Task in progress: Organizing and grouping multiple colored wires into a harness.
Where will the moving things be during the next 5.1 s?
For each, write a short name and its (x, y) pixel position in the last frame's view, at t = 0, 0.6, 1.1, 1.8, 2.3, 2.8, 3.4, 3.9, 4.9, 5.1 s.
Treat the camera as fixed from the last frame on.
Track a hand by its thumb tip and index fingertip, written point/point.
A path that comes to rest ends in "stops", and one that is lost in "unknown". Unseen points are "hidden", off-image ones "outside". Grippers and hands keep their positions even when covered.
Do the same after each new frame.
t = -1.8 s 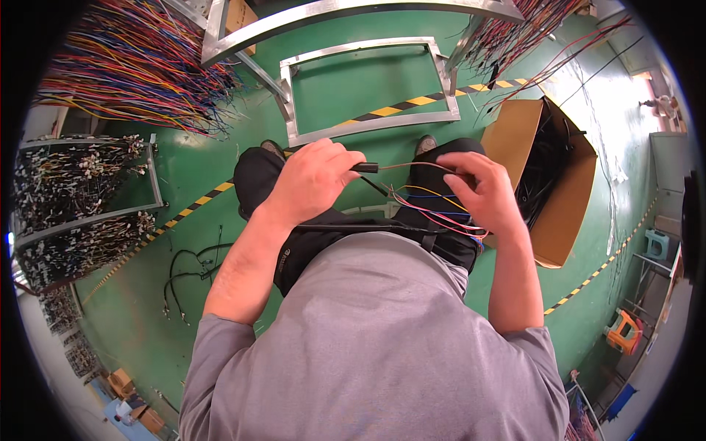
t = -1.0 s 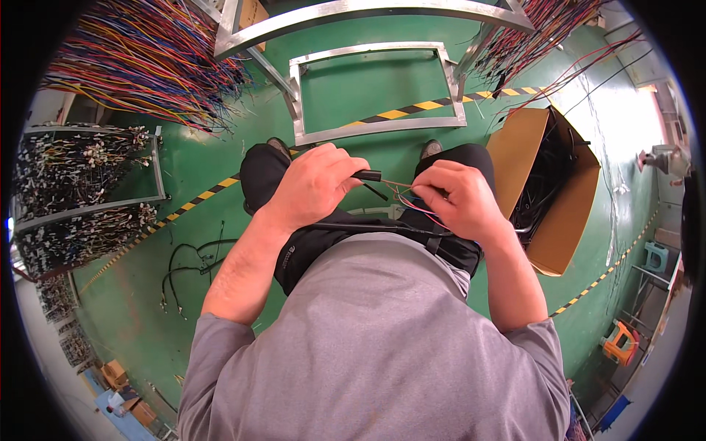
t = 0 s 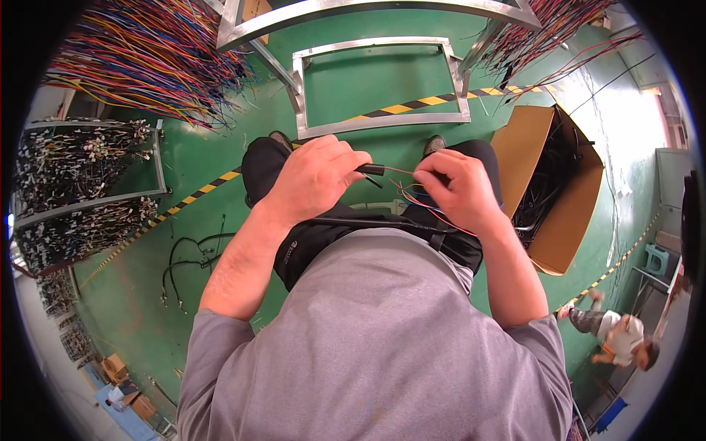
colored wire harness with black sleeves: (408, 196) (399, 189) (393, 187) (386, 177) (385, 181) (397, 184) (388, 194) (395, 188) (390, 205) (414, 223)
left hand: (357, 176)/(366, 160) (362, 186)/(370, 170) (364, 186)/(369, 169) (357, 177)/(364, 161) (362, 181)/(371, 165) (359, 174)/(368, 158) (365, 187)/(371, 169) (361, 180)/(366, 162) (372, 135)/(375, 112) (404, 114)/(411, 84)
right hand: (418, 176)/(421, 174) (403, 174)/(406, 174) (404, 181)/(403, 177) (401, 181)/(402, 177) (392, 184)/(396, 181) (402, 172)/(405, 170) (391, 177)/(396, 178) (401, 177)/(404, 173) (397, 183)/(394, 175) (379, 178)/(379, 153)

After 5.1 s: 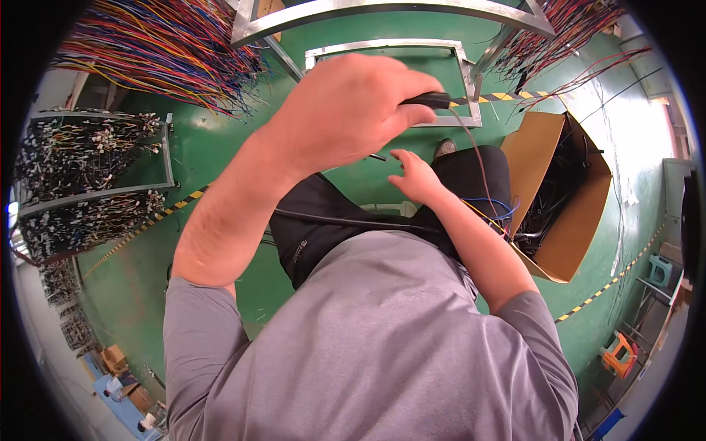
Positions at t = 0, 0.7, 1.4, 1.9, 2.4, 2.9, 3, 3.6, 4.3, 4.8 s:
colored wire harness with black sleeves: (430, 226) (427, 201) (475, 228) (478, 229) (480, 227) (481, 227) (481, 227) (483, 226) (474, 224) (506, 235)
left hand: (424, 117)/(431, 87) (406, 141)/(434, 136) (454, 244)/(455, 234) (455, 247)/(449, 237) (459, 249)/(453, 238) (461, 249)/(455, 239) (461, 250)/(455, 239) (449, 214)/(460, 198) (395, 145)/(393, 141) (497, 145)/(502, 129)
right hand: (391, 179)/(391, 154) (434, 213)/(433, 200) (481, 251)/(484, 227) (496, 236)/(498, 233) (510, 231)/(510, 235) (502, 237)/(505, 220) (498, 240)/(499, 229) (567, 234)/(565, 233) (628, 312)/(627, 303) unknown

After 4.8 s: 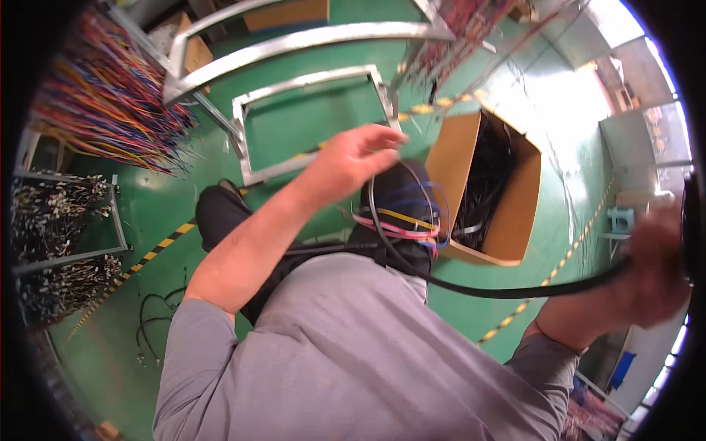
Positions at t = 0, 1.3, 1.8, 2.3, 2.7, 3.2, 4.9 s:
colored wire harness with black sleeves: (408, 232) (203, 227) (360, 226) (405, 230) (395, 227) (399, 232) (420, 236)
left hand: (395, 157)/(401, 141) (32, 252)/(34, 239) (72, 297)/(73, 296) (108, 318)/(113, 313) (195, 221)/(181, 202) (357, 186)/(360, 178) (364, 206)/(362, 204)
right hand: (679, 228)/(674, 239) (230, 230)/(232, 234) (315, 193)/(312, 203) (372, 188)/(368, 191) (360, 189)/(351, 188) (424, 220)/(424, 204) (372, 240)/(370, 233)

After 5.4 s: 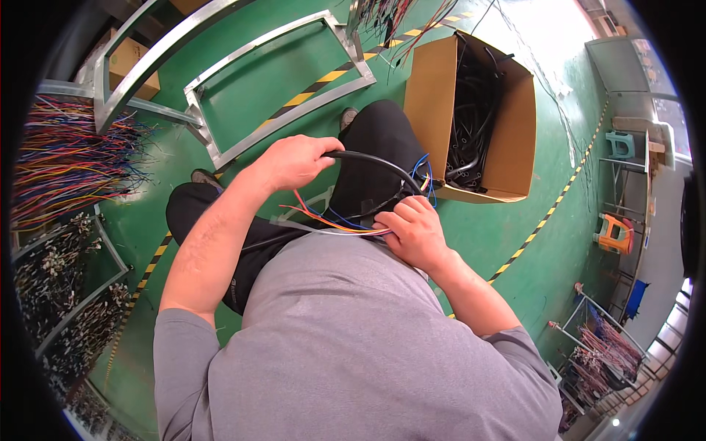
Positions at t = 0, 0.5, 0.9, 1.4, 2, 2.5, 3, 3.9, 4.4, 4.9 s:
colored wire harness with black sleeves: (403, 196) (413, 188) (411, 189) (417, 197) (361, 193) (396, 205) (402, 187) (389, 202) (360, 186) (363, 180)
left hand: (332, 161)/(332, 157) (321, 151)/(321, 147) (318, 158)/(321, 151) (325, 179)/(333, 163) (324, 126)/(351, 117) (277, 101)/(301, 114) (375, 211)/(375, 220) (366, 156)/(382, 173) (320, 126)/(351, 126) (299, 118)/(321, 117)
right hand: (387, 228)/(381, 219) (520, 167)/(503, 162) (575, 174)/(561, 163) (620, 167)/(613, 156) (355, 192)/(348, 204) (407, 137)/(402, 132) (450, 66)/(434, 71) (404, 69)/(381, 60) (376, 167)/(382, 155) (419, 210)/(423, 209)

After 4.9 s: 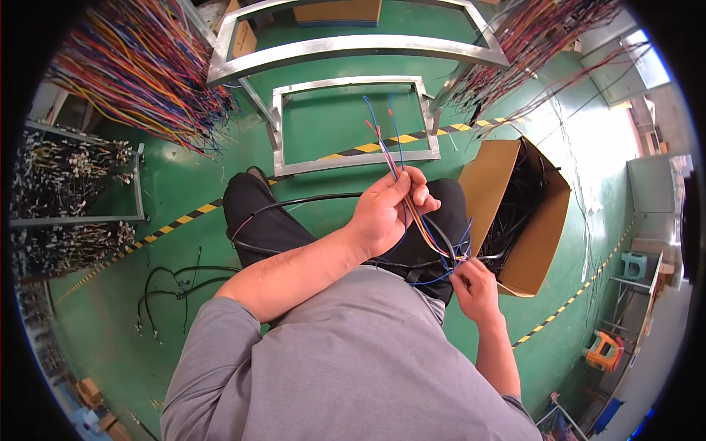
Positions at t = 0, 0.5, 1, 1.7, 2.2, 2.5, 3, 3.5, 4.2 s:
colored wire harness with black sleeves: (426, 237) (424, 244) (431, 254) (430, 254) (427, 232) (428, 231) (432, 230) (434, 233) (449, 248)
left hand: (403, 171)/(421, 178) (423, 182)/(435, 191) (435, 206)/(440, 216) (436, 207)/(445, 214) (415, 165)/(426, 176) (417, 162)/(428, 172) (421, 163)/(434, 173) (419, 156)/(434, 166) (451, 208)/(450, 222)
right hand: (454, 276)/(458, 276) (459, 271)/(460, 266) (442, 188)/(448, 190) (449, 185)/(455, 195) (405, 249)/(410, 243) (397, 249)/(403, 247) (398, 249)/(406, 250) (432, 282)/(441, 278) (457, 187)/(448, 183)

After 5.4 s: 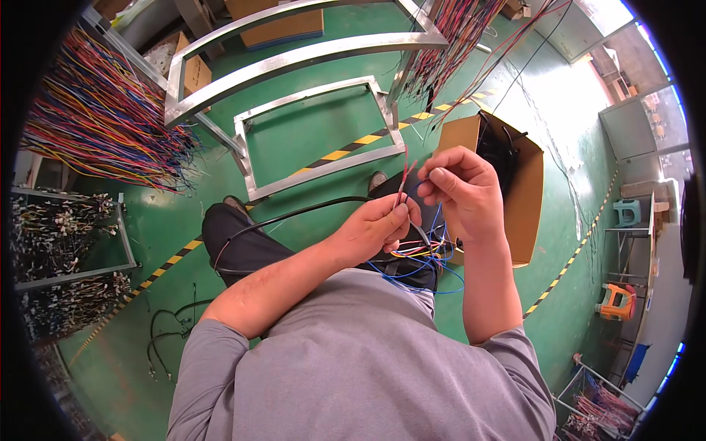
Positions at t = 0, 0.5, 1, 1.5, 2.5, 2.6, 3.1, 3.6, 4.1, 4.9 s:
colored wire harness with black sleeves: (413, 247) (412, 245) (399, 235) (397, 230) (410, 226) (410, 227) (410, 236) (407, 247) (408, 257) (429, 245)
left hand: (407, 202)/(417, 223) (409, 209)/(413, 230) (384, 181)/(395, 194) (389, 199)/(393, 203) (384, 189)/(383, 187) (381, 186)/(383, 188) (400, 210)/(404, 182) (376, 251)/(381, 237) (379, 260)/(370, 260) (389, 232)/(385, 226)
right hand: (434, 167)/(432, 163) (425, 170)/(410, 149) (397, 197)/(406, 158) (399, 226)/(389, 235) (421, 229)/(414, 235) (421, 230)/(413, 237) (425, 237)/(418, 246) (419, 251)/(416, 255) (409, 269)/(409, 259) (458, 247)/(451, 255)

